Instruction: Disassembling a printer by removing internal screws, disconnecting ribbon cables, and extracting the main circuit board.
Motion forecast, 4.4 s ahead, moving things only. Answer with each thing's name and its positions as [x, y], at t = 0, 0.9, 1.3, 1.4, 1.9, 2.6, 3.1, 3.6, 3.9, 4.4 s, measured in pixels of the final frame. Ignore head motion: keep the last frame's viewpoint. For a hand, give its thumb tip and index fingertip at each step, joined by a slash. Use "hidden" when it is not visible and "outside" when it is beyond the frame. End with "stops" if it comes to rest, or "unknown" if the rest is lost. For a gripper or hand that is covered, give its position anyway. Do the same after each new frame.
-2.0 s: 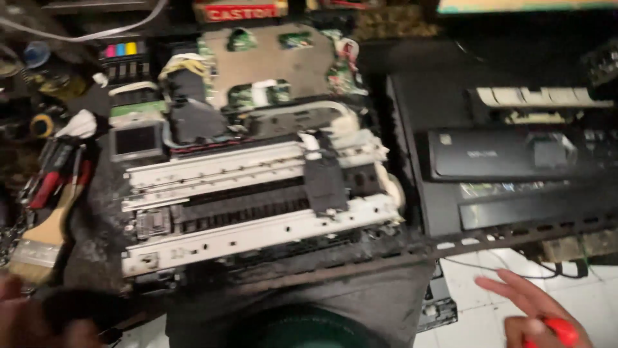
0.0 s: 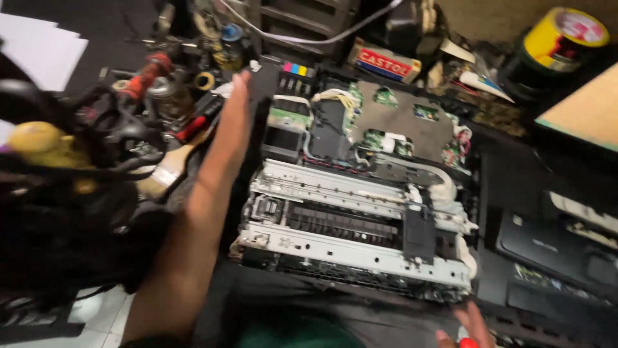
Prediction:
red-handled screwdriver: [467, 343] outside [429, 342] [436, 335] [452, 307] [496, 347] outside outside outside [456, 342]
open printer chassis with circuit board: [362, 184] [341, 186] [336, 192] [335, 194] [322, 203] [334, 221] [330, 221] [335, 212] [335, 217] [327, 215]
long black plastic strip: [396, 89] [362, 85] [342, 85] [336, 87] [292, 99] [266, 134] [255, 146] [234, 194] [235, 197] [230, 243]
left hand: [238, 82]/[251, 88] [234, 72]/[249, 71] [210, 92]/[223, 92] [208, 97]/[229, 97] [178, 152]/[182, 134] [162, 239]/[182, 215] [189, 231]/[198, 209] [217, 219]/[230, 199] [237, 183]/[239, 170] [228, 221]/[221, 211]
right hand: [439, 336]/[462, 301] outside/[444, 301] [397, 330]/[425, 279] [408, 319]/[430, 273] [423, 289]/[438, 255] [458, 336]/[483, 281] outside/[419, 336] [448, 340]/[482, 333] outside/[441, 337] [427, 325]/[458, 295]

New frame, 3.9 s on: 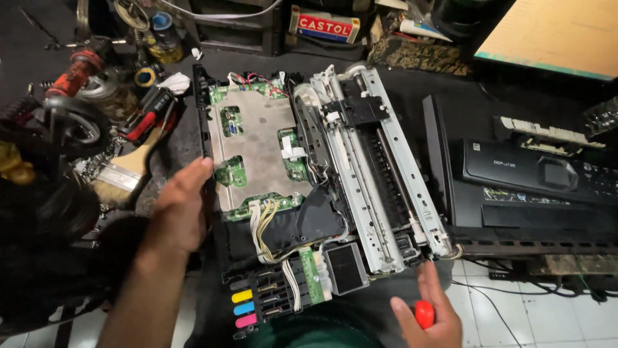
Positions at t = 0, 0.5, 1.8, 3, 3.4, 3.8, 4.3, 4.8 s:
red-handled screwdriver: [424, 315] [448, 266] [388, 319] [453, 232] [445, 226] [448, 218] [481, 274] [440, 258]
open printer chassis with circuit board: [314, 184] [305, 184] [301, 177] [296, 152] [289, 147] [298, 140] [292, 140] [313, 141]
long black plastic strip: [209, 184] [214, 230] [251, 249] [297, 246] [292, 244] [297, 235] [301, 232] [315, 235]
left hand: [208, 168]/[207, 158] [207, 208]/[200, 204] [161, 152]/[135, 125] [155, 218]/[171, 240] [161, 214]/[168, 229] [160, 198]/[173, 221] [235, 243]/[201, 221] [244, 240]/[217, 223]
right hand: [395, 303]/[435, 267] [420, 257]/[442, 226] [358, 310]/[399, 261] [434, 247]/[435, 208] [415, 239]/[427, 203] [427, 233]/[430, 187] [458, 246]/[452, 247] [420, 253]/[412, 227]

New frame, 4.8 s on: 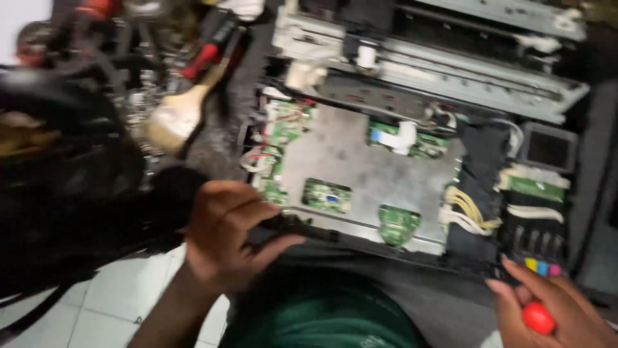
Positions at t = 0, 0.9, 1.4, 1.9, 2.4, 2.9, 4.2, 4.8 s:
red-handled screwdriver: [538, 318] [537, 303] [527, 303] outside [455, 318] [470, 318] [483, 321] outside
open printer chassis with circuit board: [415, 126] [418, 123] [417, 121] [409, 119] [406, 126] [408, 115] stops
black plastic cover panel: hidden hidden hidden hidden [330, 261] [285, 244] [198, 279] [519, 347]
long black plastic strip: [386, 251] [388, 246] [383, 244] [378, 241] stops
left hand: [303, 239]/[277, 215] [274, 221]/[251, 197] [274, 223]/[254, 206] [273, 219]/[250, 203] [275, 219]/[245, 209] [283, 218]/[211, 196] outside unknown
right hand: [508, 298]/[510, 264] [509, 295]/[514, 248] [501, 298]/[509, 252] outside/[442, 278] outside/[423, 294] outside/[424, 250] [486, 335]/[420, 251] outside

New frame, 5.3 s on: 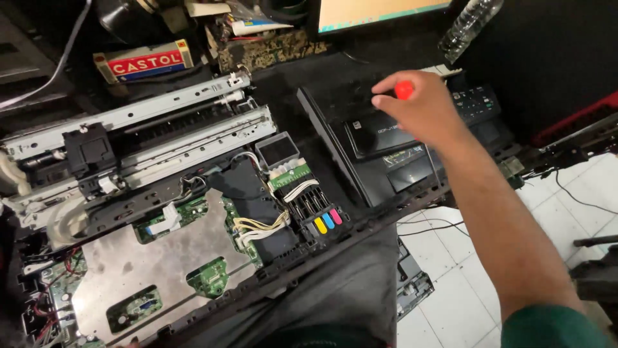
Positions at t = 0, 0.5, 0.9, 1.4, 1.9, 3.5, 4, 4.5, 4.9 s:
red-handled screwdriver: [406, 93] [367, 99] [410, 168] [348, 260] [350, 250] [560, 135] [474, 89] [449, 181] [368, 241]
open printer chassis with circuit board: [164, 203] [164, 203] [164, 203] [164, 203] [164, 203] [164, 203] [164, 203] [164, 203] [156, 216]
black plastic cover panel: [352, 97] [334, 102] stops
long black plastic strip: [212, 307] [212, 307] [212, 307] [212, 307] [222, 306] [460, 120] [396, 103] [382, 105] [382, 105]
right hand: [377, 107]/[373, 94] [357, 106]/[356, 105] [386, 168]/[365, 160] [313, 274]/[312, 242] [321, 250]/[317, 236] [513, 139]/[510, 124] [451, 98]/[446, 89] [416, 177]/[414, 158] [334, 245]/[341, 204]

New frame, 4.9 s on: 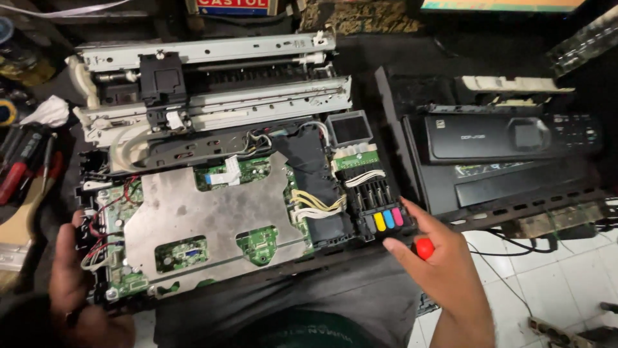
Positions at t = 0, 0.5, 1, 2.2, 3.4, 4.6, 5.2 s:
red-handled screwdriver: [424, 248] [417, 235] [547, 251] [394, 190] hidden hidden hidden
yellow and white wire bundle: [317, 205] [317, 205] [317, 205] [317, 205] [317, 205] [298, 212] [305, 201]
left hand: [87, 289]/[65, 235] [115, 294]/[70, 220] [86, 303]/[45, 230] [148, 317]/[140, 281] [283, 274]/[270, 211] stops
right hand: [387, 242]/[402, 202] [393, 230]/[393, 208] [560, 264]/[540, 244] [415, 220]/[413, 201] [337, 143]/[320, 131] [301, 199]/[297, 205] [298, 196]/[301, 200]

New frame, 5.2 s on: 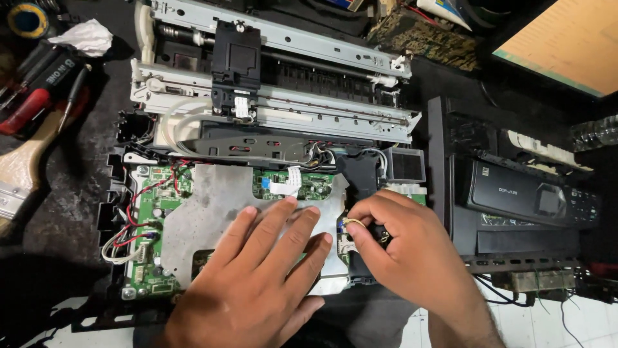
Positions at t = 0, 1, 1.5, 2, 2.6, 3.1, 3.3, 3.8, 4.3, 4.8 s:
yellow and white wire bundle: [353, 228] [355, 223] [356, 225] [354, 233] [358, 229] [358, 239] [358, 241] [356, 236] [356, 235] [364, 238]
right hand: [352, 224]/[353, 228] [354, 216]/[360, 231] [356, 215]/[362, 232] [364, 218]/[371, 238] [356, 228]/[358, 238] [351, 243]/[353, 244] [349, 247]/[350, 242] [349, 242]/[354, 242] [350, 242]/[355, 242] [357, 243]/[358, 241]

